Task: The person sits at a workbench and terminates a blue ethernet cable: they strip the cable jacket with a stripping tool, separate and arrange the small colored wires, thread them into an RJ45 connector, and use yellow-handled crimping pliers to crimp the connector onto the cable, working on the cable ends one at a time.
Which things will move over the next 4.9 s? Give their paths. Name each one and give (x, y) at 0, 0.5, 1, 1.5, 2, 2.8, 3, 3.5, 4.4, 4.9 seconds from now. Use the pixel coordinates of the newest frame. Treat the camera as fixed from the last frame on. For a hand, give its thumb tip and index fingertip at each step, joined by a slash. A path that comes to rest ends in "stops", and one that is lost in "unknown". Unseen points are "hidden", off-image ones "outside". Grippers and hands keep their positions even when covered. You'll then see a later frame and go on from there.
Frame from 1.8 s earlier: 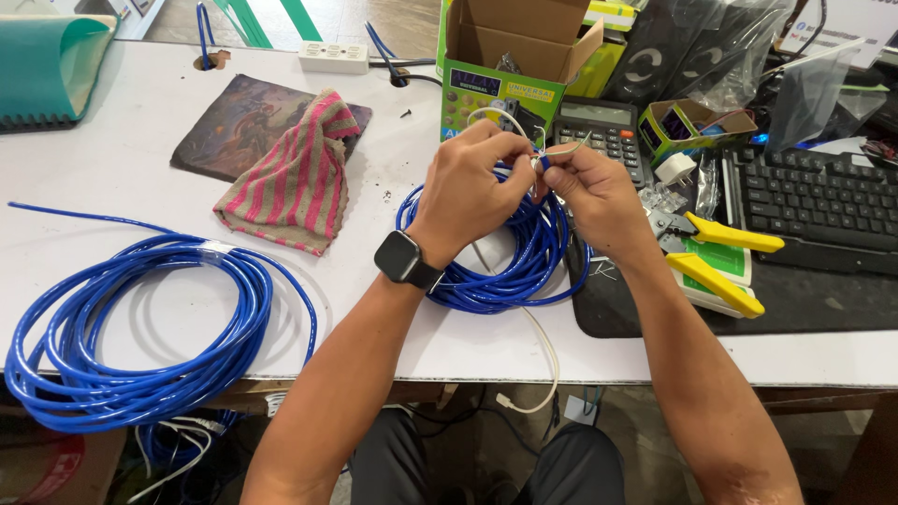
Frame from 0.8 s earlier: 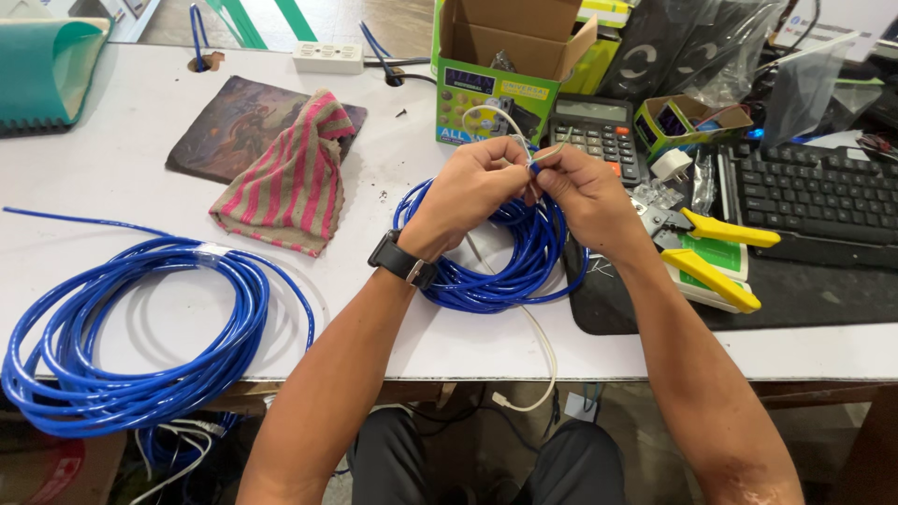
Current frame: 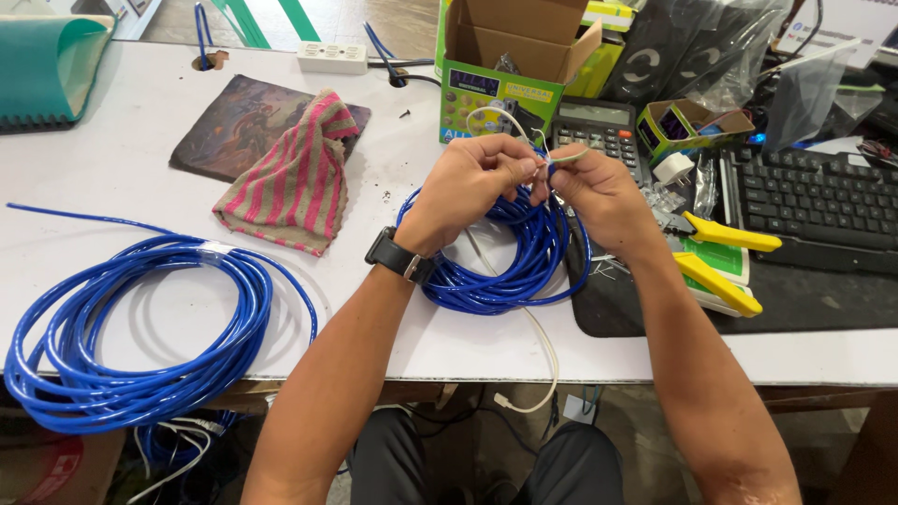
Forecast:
left hand: (532, 165)/(540, 170) (536, 187)/(535, 193) (518, 161)/(509, 162) (538, 159)/(532, 150) (534, 161)/(526, 149) (541, 179)/(547, 175) (540, 160)/(543, 158) (560, 189)/(560, 175) (547, 181)/(546, 165) (532, 163)/(530, 169)
right hand: (552, 175)/(538, 172) (557, 174)/(544, 172) (560, 173)/(547, 169) (565, 175)/(557, 161) (563, 161)/(579, 160) (558, 168)/(563, 165) (561, 178)/(542, 172) (554, 181)/(540, 179) (548, 174)/(536, 163) (543, 174)/(537, 174)

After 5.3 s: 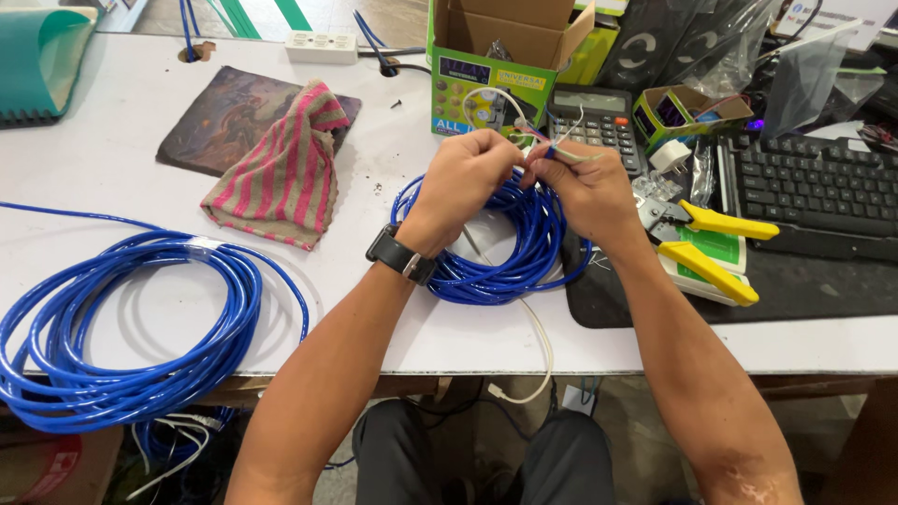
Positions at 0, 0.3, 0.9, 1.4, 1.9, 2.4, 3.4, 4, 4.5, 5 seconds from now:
left hand: (516, 150)/(518, 168) (525, 155)/(524, 155) (523, 146)/(515, 127) (520, 141)/(510, 118) (527, 149)/(517, 127) (522, 147)/(515, 127) (530, 153)/(511, 128) (497, 148)/(479, 138) (523, 156)/(524, 132) (560, 174)/(554, 185)
right hand: (534, 166)/(528, 168) (535, 167)/(524, 162) (529, 176)/(517, 172) (526, 172)/(516, 169) (527, 168)/(514, 161) (527, 170)/(515, 162) (531, 168)/(516, 158) (535, 169)/(524, 172) (550, 160)/(549, 154) (624, 104)/(598, 146)

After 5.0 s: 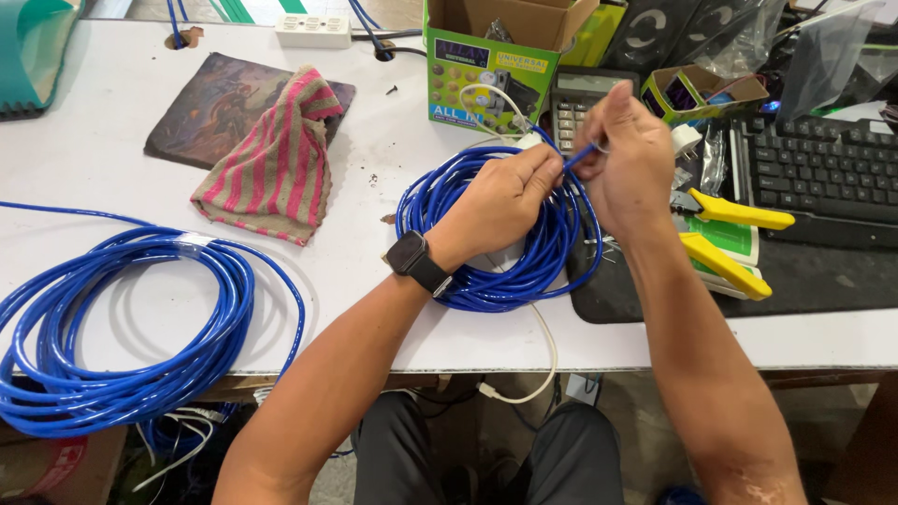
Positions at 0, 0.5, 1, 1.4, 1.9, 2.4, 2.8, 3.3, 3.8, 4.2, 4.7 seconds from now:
coiled blue ethernet cable: (491, 231) (493, 231) (486, 234) (484, 240) (484, 238) (486, 233) (485, 233) (486, 233) (489, 232) (488, 238) (490, 286)
yellow-handled crimping pliers: (703, 226) (703, 226) (682, 220) (690, 211) (698, 130) (616, 167) (615, 163) (621, 158) (662, 154) (649, 158) (717, 144)
left hand: (561, 166)/(555, 178) (571, 178)/(567, 180) (572, 185)/(584, 159) (570, 201)/(583, 180) (572, 222)/(588, 206) (569, 196)/(587, 174) (572, 198)/(584, 181) (564, 210)/(584, 180) (564, 199)/(573, 170) (570, 215)/(575, 197) (482, 243)/(517, 208)
right hand: (631, 88)/(603, 135) (620, 82)/(607, 141) (662, 275)/(705, 195) (699, 253)/(743, 199) (649, 186)/(669, 110) (592, 216)/(595, 184) (586, 208)/(584, 184) (594, 197)/(592, 190) (609, 189)/(644, 143) (597, 197)/(607, 163) (652, 172)/(666, 143)

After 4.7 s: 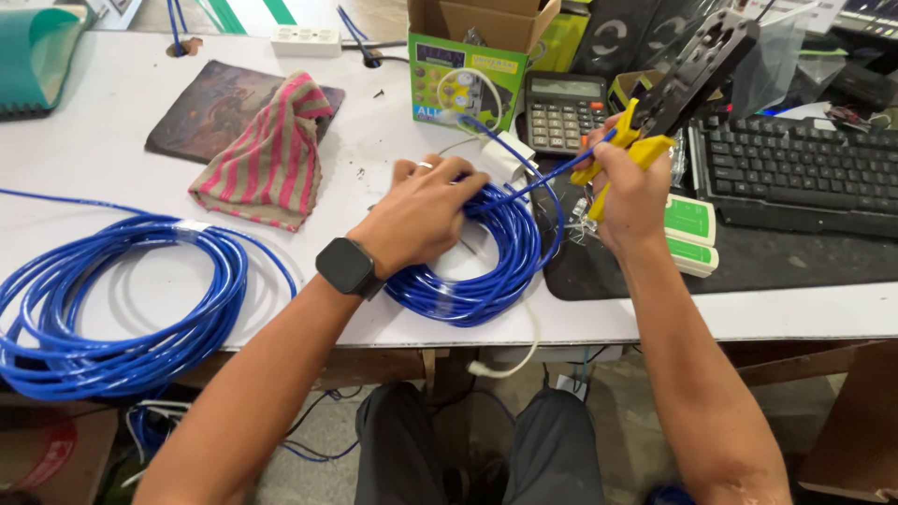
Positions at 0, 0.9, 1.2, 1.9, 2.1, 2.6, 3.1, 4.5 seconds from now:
coiled blue ethernet cable: (463, 252) (439, 218) (444, 212) (438, 196) stops
yellow-handled crimping pliers: (652, 119) (645, 62) (640, 59) (576, 87) (565, 95) (569, 100) (573, 100) (555, 120)
left hand: (454, 212)/(485, 180) (540, 130)/(543, 131) (520, 99)/(525, 92) (523, 112)/(527, 96) (532, 121)/(543, 95) (533, 113)/(557, 85) (538, 119)/(561, 90) (531, 136)/(548, 116)
right hand: (601, 147)/(612, 121) (604, 93)/(606, 66) (604, 104)/(598, 70) (566, 150)/(550, 111) (537, 162)/(528, 131) (543, 158)/(556, 96) (556, 148)/(565, 95) (546, 151)/(567, 100)

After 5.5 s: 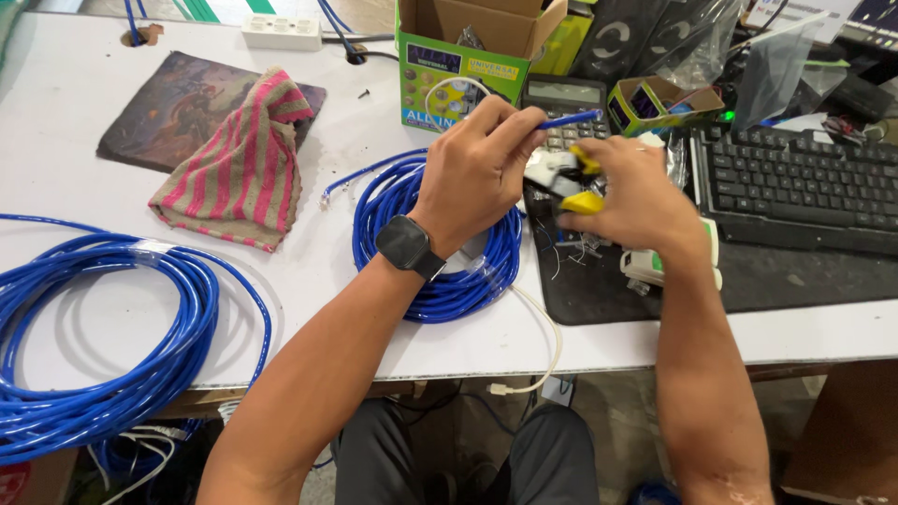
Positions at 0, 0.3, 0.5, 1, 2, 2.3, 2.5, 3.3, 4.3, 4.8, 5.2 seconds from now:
yellow-handled crimping pliers: (572, 180) (554, 193) (556, 203) stops
left hand: (537, 136)/(540, 121) (545, 152)/(558, 133) (544, 159)/(549, 147) (541, 181)/(577, 162) (547, 147)/(552, 141) (570, 174)/(578, 172) (569, 196)/(564, 201) (553, 172)/(532, 173) (542, 153)/(553, 142) (544, 160)/(550, 146) (540, 147)/(539, 131)
right hand: (559, 224)/(581, 141) (530, 237)/(550, 161) (540, 219)/(556, 154) (593, 142)/(578, 161) (562, 157)/(561, 156) (599, 144)/(592, 149) (581, 154)/(582, 159) (571, 95)/(559, 122) (582, 175)/(581, 161) (597, 136)/(594, 96) (587, 132)/(585, 95)

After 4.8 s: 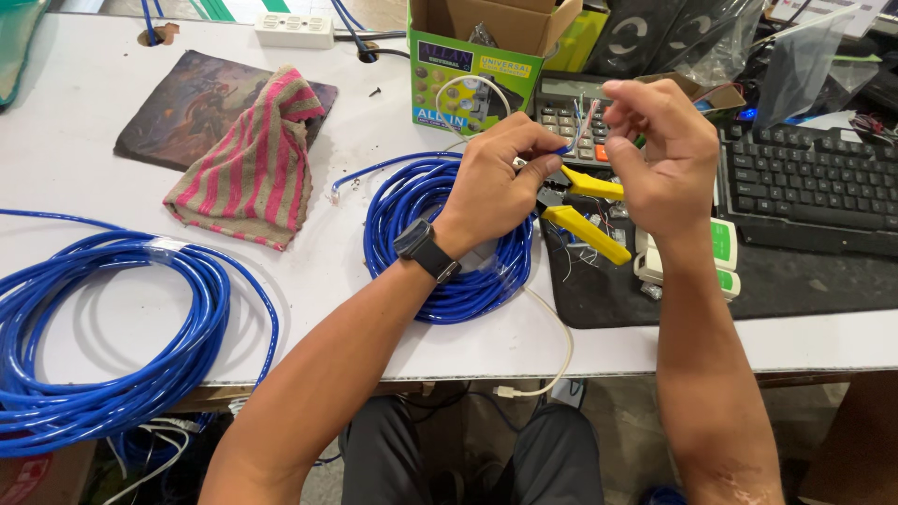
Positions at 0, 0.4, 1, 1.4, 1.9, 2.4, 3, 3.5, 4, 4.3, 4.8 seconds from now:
left hand: (556, 161)/(562, 146) (551, 147)/(551, 131) (549, 149)/(550, 129) (558, 147)/(555, 135) (548, 142)/(549, 98) (550, 145)/(550, 125) (550, 154)/(560, 139) (552, 160)/(568, 105) (540, 136)/(533, 103) (539, 136)/(528, 104) (535, 136)/(523, 106)
right hand: (611, 137)/(608, 95) (601, 132)/(599, 93) (590, 134)/(599, 89) (573, 138)/(596, 87) (583, 136)/(598, 91) (584, 138)/(599, 93) (584, 149)/(593, 99) (579, 152)/(595, 109) (582, 151)/(587, 89) (581, 145)/(590, 84) (565, 148)/(569, 126)

